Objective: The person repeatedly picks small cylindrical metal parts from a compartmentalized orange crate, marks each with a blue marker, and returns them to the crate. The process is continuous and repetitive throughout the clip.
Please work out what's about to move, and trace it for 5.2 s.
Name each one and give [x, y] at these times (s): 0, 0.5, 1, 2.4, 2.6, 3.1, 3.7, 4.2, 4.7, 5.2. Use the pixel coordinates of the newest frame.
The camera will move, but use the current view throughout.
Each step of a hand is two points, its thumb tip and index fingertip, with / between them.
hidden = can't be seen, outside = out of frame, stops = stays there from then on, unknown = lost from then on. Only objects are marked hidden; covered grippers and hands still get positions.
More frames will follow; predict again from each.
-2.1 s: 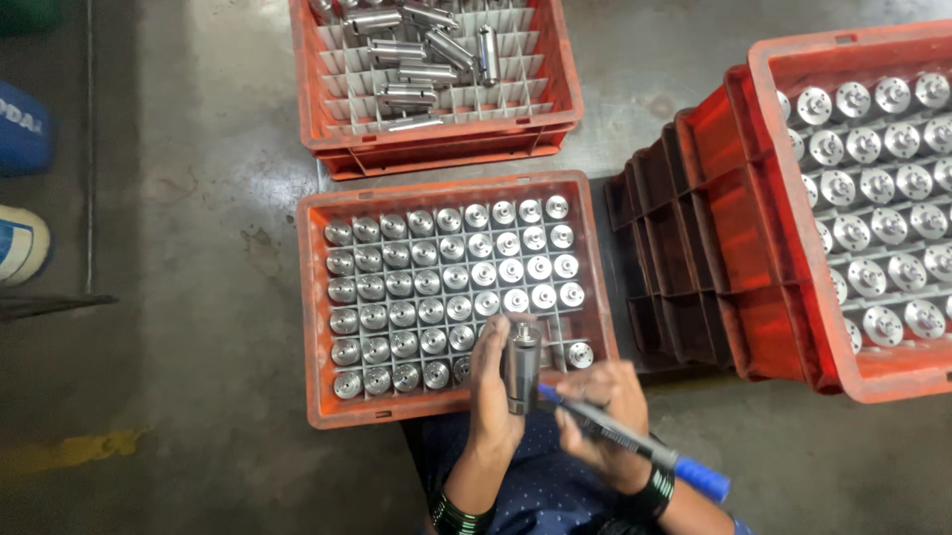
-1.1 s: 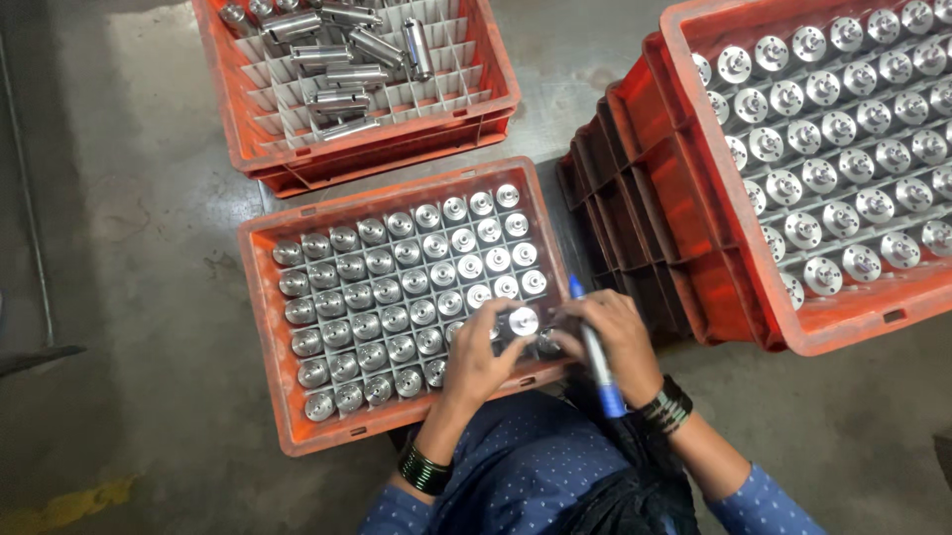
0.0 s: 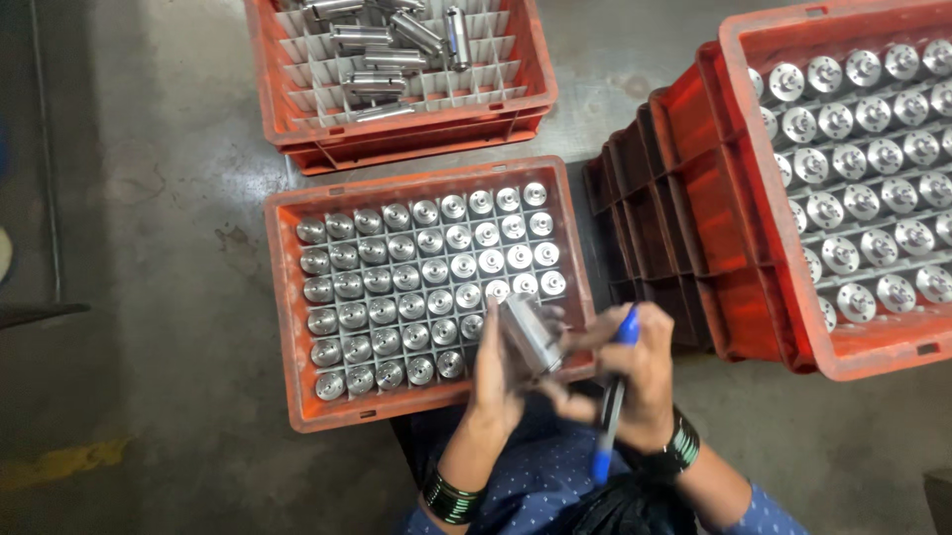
blue permanent marker: [614, 395] [632, 428] [645, 407] [703, 408] [705, 392] [656, 367] [611, 375] [625, 359] [589, 396] [582, 431]
cylindrical metal part: [530, 334] [501, 354] [493, 350] [553, 297] [570, 315] [557, 312] stops
cylindrical metal part: [449, 364] [449, 364] [449, 364] [449, 364] [449, 364] [449, 364] [447, 345] [444, 328] [481, 348] [481, 351]
left hand: [486, 307]/[533, 308] [470, 304]/[520, 304] [472, 309]/[484, 305] [563, 301]/[541, 282] [568, 332]/[565, 298] [549, 331]/[544, 303] [469, 356]/[461, 319] [415, 296]/[460, 287] [468, 314]/[478, 302] [456, 309]/[477, 305]
right hand: [547, 390]/[594, 359] [573, 382]/[598, 353] [559, 389]/[574, 370] [611, 361]/[634, 346] [622, 341]/[644, 327] [609, 328]/[615, 315] [567, 348]/[572, 334] [576, 331]/[593, 300] [519, 367]/[531, 356] [520, 395]/[528, 377]

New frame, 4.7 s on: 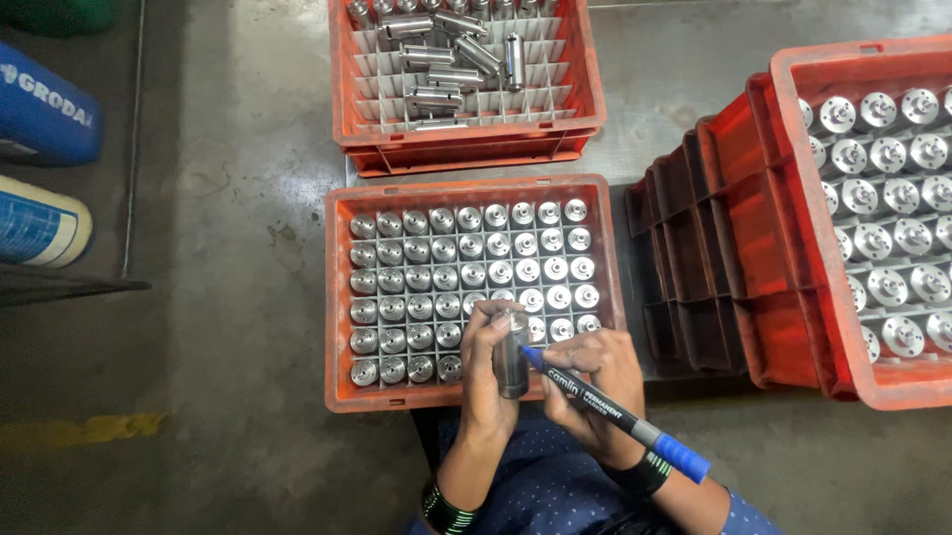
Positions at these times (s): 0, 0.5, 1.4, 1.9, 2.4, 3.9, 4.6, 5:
blue permanent marker: [614, 413] [604, 448] [701, 404] [658, 387] [688, 369] [606, 427] [678, 342] [658, 337]
cylindrical metal part: [510, 354] [510, 357] [592, 355] stops
cylindrical metal part: [449, 369] [449, 369] hidden hidden [417, 343] [505, 356] [569, 364] [566, 354]
left hand: [499, 321]/[510, 311] [488, 316]/[508, 315] [556, 352]/[542, 329] [461, 355]/[456, 324] [374, 320]/[428, 287] [485, 321]/[498, 316] [581, 378]/[587, 337] [504, 348]/[483, 317]
right hand: [546, 377]/[559, 366] [544, 406]/[555, 387] [634, 364]/[653, 349] [602, 358]/[617, 335] [629, 340]/[645, 315] [550, 393]/[560, 377] [620, 320]/[626, 306] [601, 320]/[603, 308]

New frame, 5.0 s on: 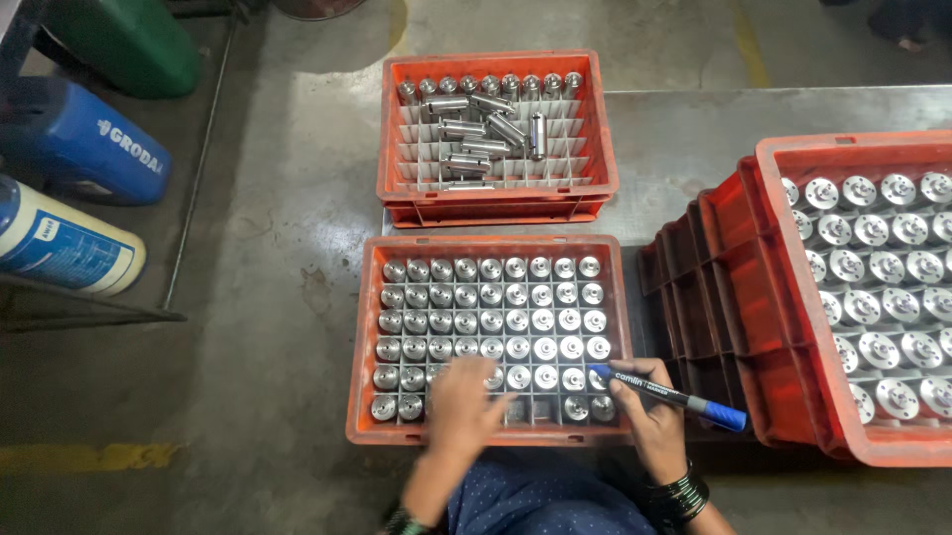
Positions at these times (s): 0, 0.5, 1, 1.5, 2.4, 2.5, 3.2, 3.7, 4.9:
blue permanent marker: [668, 395] [669, 401] [676, 383] [647, 459] [618, 469] [607, 469] [655, 415] [642, 404] [625, 474]
cylindrical metal part: [441, 406] [435, 402] [410, 373] [493, 376] [512, 402] [515, 404] [554, 412] [545, 406] [545, 406]
cylindrical metal part: [411, 407] [411, 407] [411, 407] [411, 407] [411, 407] [411, 407] [411, 407] [415, 407] [501, 388]
left hand: [516, 399]/[497, 366] [457, 418]/[452, 370] [393, 371]/[415, 349] [488, 350]/[500, 342] [482, 358]/[507, 363] [485, 357]/[509, 366] [562, 432]/[558, 404] [428, 420]/[413, 379] [484, 364]/[505, 354]
right hand: [611, 375]/[614, 364] [609, 383]/[611, 370] [618, 371]/[621, 360] [573, 436]/[581, 414] [551, 429]/[557, 414] [552, 428]/[554, 412] [595, 398]/[602, 379] [593, 386]/[594, 369] [552, 425]/[559, 406]

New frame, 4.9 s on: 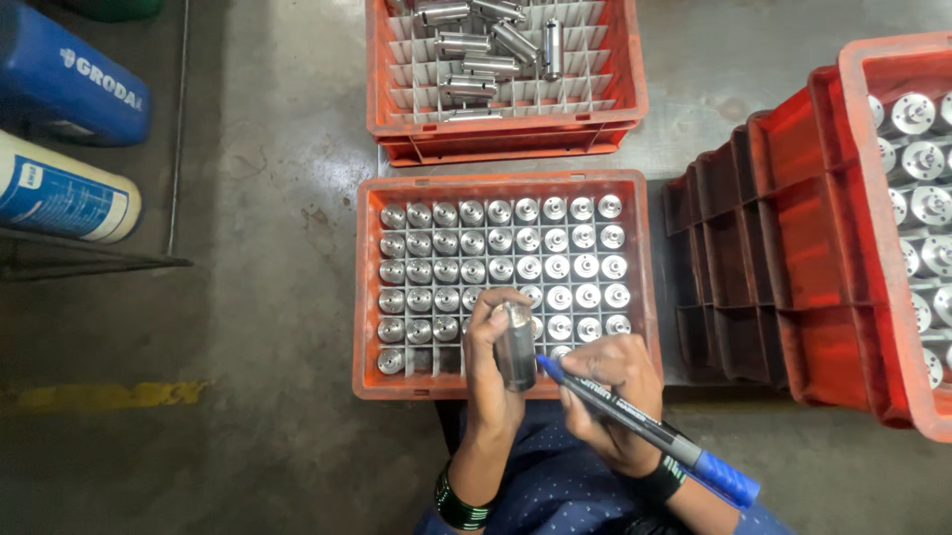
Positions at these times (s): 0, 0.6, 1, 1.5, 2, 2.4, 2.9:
blue permanent marker: [647, 429] [625, 444] [623, 431] [676, 369] [665, 357] [666, 353] [667, 383]
cylindrical metal part: [516, 348] [523, 354] [524, 355] [529, 362] stops
cylindrical metal part: [390, 361] [390, 361] [390, 361] [390, 361] [400, 352] [381, 339] [455, 305]
left hand: [497, 316]/[519, 304] [501, 306]/[517, 304] [509, 317]/[515, 312] [535, 374]/[527, 346] [409, 362]/[396, 330] [385, 359]/[368, 333] [418, 281]/[458, 261]
right hand: [569, 378]/[578, 361] [558, 396]/[566, 380] [564, 393]/[573, 380] [610, 343]/[619, 326] [598, 335]/[605, 319] [600, 334]/[609, 316] [588, 364]/[598, 346]

